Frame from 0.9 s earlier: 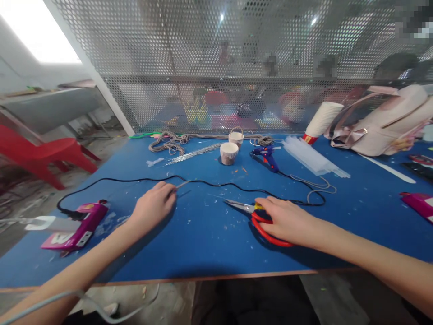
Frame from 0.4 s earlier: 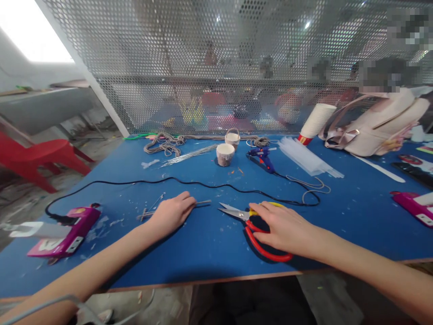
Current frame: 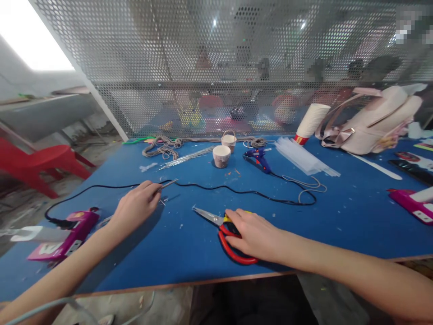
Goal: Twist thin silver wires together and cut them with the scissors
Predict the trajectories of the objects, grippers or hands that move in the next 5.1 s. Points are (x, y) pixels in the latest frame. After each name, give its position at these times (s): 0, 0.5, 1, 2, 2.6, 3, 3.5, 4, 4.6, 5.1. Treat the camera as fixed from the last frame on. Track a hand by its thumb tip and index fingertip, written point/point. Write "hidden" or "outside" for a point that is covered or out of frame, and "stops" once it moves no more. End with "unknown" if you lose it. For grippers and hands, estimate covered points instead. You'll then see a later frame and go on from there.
red and yellow scissors: (229, 230) (226, 224) (235, 219) stops
small bunch of thin silver wires: (145, 194) (185, 190) (203, 189) (215, 190) (217, 179) (219, 178) (220, 177) (223, 185) (210, 175) (212, 178)
left hand: (159, 193)/(164, 192) (197, 187)/(200, 190) (213, 178)/(213, 179) (221, 181)/(220, 185) (222, 181)/(221, 186) (221, 181)/(224, 186) (223, 181)/(223, 188) (225, 196)/(225, 199) (217, 192)/(217, 192) (219, 187)/(214, 191)
right hand: (230, 235)/(227, 214) (227, 231)/(223, 210) (223, 180)/(222, 180) (214, 172)/(217, 175) (216, 169)/(216, 175) (220, 163)/(222, 173) (216, 167)/(219, 175) (215, 177)/(220, 182) (200, 174)/(208, 180) (206, 172)/(212, 179)

